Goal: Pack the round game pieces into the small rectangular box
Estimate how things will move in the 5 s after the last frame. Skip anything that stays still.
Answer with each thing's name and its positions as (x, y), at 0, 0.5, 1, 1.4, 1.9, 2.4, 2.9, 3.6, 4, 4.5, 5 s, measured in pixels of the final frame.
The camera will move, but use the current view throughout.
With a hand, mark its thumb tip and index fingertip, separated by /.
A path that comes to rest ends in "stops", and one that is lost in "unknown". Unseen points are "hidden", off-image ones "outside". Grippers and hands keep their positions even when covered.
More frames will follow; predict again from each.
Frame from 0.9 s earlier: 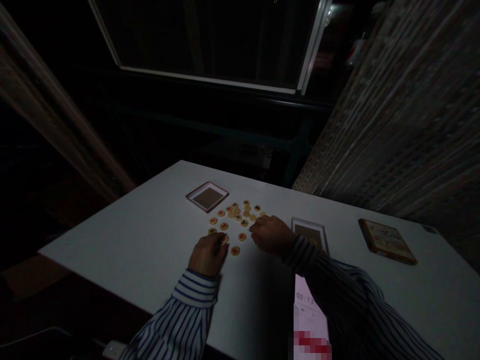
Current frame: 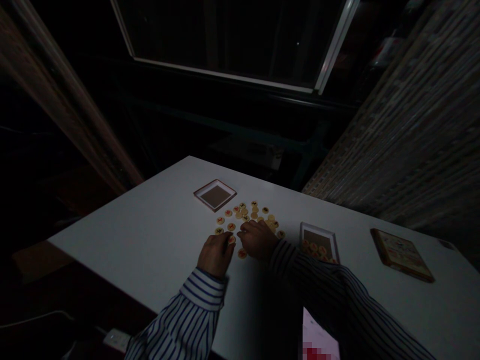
round wooden piece with red character: (232, 240) (233, 236) (244, 236) (260, 235) (279, 233) (298, 229) (312, 227) (309, 232) stops
left hand: (233, 243)/(233, 234) (236, 241)/(234, 231) (246, 243)/(244, 230) (262, 241)/(261, 229) (282, 239)/(282, 226) (301, 235)/(302, 223) (315, 233)/(315, 222) (306, 231)/(308, 229) (306, 233)/(308, 233) (303, 229)/(302, 228) (306, 231)/(305, 229)
right hand: (242, 240)/(241, 239) (243, 238)/(239, 237) (253, 237)/(247, 237) (270, 238)/(262, 235) (289, 234)/(282, 232) (307, 230)/(301, 229) (321, 229)/(315, 226) (320, 231)/(314, 232) (318, 234)/(311, 234) stops

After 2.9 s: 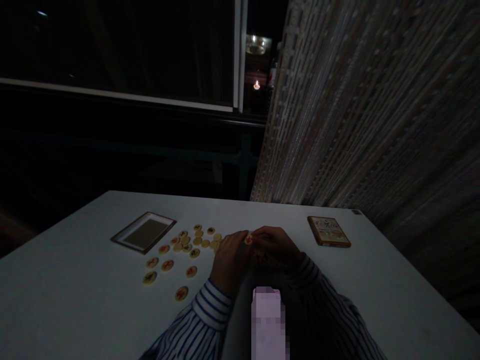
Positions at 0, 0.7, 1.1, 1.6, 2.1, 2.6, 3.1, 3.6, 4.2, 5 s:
round wooden piece with red character: (248, 240) (248, 245) (246, 245) (244, 246) (246, 246) hidden hidden hidden (247, 246) (263, 238)
left hand: (250, 246)/(248, 234) (242, 246)/(246, 243) (244, 248)/(246, 247) (240, 245)/(241, 243) (243, 246)/(244, 243) (242, 247)/(244, 245) (244, 247)/(245, 244) (243, 247)/(246, 245) (244, 247)/(247, 245) (246, 253)/(246, 247)
right hand: (254, 240)/(250, 238) (253, 242)/(250, 244) (252, 246)/(249, 247) (252, 247)/(248, 243) (251, 247)/(247, 245) (251, 250)/(247, 246) (252, 247)/(249, 243) (252, 246)/(250, 246) (247, 252)/(247, 247) (262, 241)/(261, 239)

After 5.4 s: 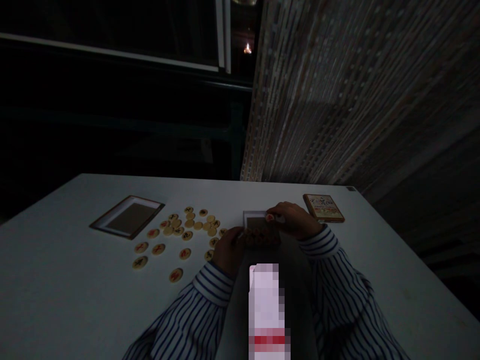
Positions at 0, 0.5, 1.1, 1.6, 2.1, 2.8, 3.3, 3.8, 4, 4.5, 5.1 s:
left hand: (246, 236)/(246, 230) (245, 238)/(246, 231) (246, 238)/(247, 232) (246, 239)/(247, 232) (246, 239)/(247, 232) (247, 239)/(248, 231) (247, 239)/(248, 232) (247, 239)/(248, 232) (245, 239)/(246, 231) (235, 237)/(239, 235) (189, 225)/(191, 220)
right hand: (272, 222)/(267, 215) (276, 226)/(274, 224) (276, 229)/(273, 226) (275, 228)/(273, 225) (275, 228)/(273, 225) (277, 228)/(275, 227) (276, 229)/(275, 226) (277, 229)/(274, 226) (276, 221)/(273, 220) (266, 215)/(263, 216) (233, 224)/(235, 223)

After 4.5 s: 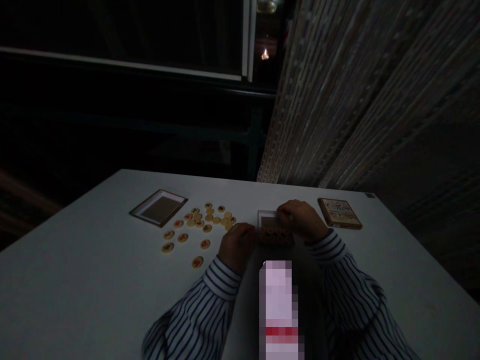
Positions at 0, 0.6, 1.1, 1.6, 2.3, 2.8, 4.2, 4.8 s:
left hand: (252, 232)/(255, 231) (211, 218)/(212, 214) (207, 226)/(211, 221) (208, 227)/(213, 223) (214, 230)/(215, 219) (213, 228)/(217, 220) (204, 221)/(209, 217) (216, 222)/(219, 221)
right hand: (281, 214)/(278, 215) (250, 220)/(251, 219) (226, 228)/(231, 224) (224, 228)/(230, 226) (217, 222)/(219, 223) (212, 223)/(215, 224) (219, 237)/(221, 238) (229, 225)/(228, 222)

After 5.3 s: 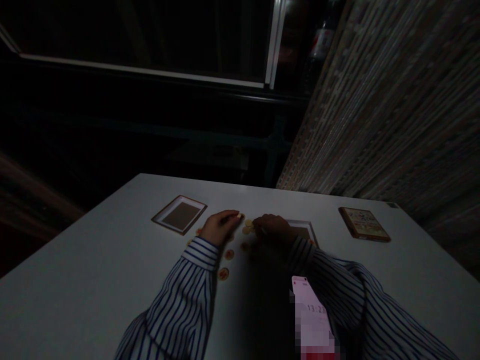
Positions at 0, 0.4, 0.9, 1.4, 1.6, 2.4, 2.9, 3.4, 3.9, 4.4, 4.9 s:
round wooden piece with dark character: (239, 215) (235, 213) (235, 216) (239, 218) (240, 220) (241, 226) stops
left hand: (240, 218)/(240, 214) (234, 214)/(235, 208) (234, 216)/(235, 211) (225, 216)/(226, 212) (219, 220)/(220, 213) (218, 224)/(221, 220) (221, 225)/(224, 219) (237, 232)/(235, 222) (238, 233)/(239, 224) (207, 231)/(211, 225) (214, 235)/(215, 229)
right hand: (257, 228)/(253, 225) (255, 227)/(251, 223) (236, 221)/(234, 215) (238, 222)/(238, 217) (240, 223)/(240, 220) (244, 233)/(242, 229) (243, 231)/(241, 227) (241, 222)/(241, 221) (240, 228)/(241, 225) (243, 233)/(239, 230) (242, 236)/(242, 233)

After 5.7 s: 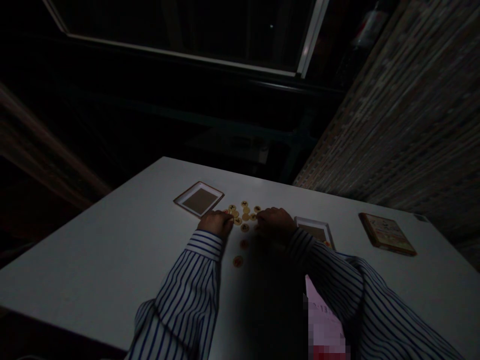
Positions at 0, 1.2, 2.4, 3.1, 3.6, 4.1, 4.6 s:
left hand: (233, 221)/(234, 219) (213, 204)/(211, 196) (230, 225)/(228, 222) (233, 218)/(232, 213) (237, 216)/(236, 212) (233, 213)/(231, 210) (224, 210)/(222, 209)
right hand: (260, 222)/(258, 220) (260, 219)/(257, 219) (263, 218)/(264, 214) (263, 214)/(262, 211) (266, 205)/(263, 205) (269, 207)/(266, 204) (269, 212)/(265, 209)

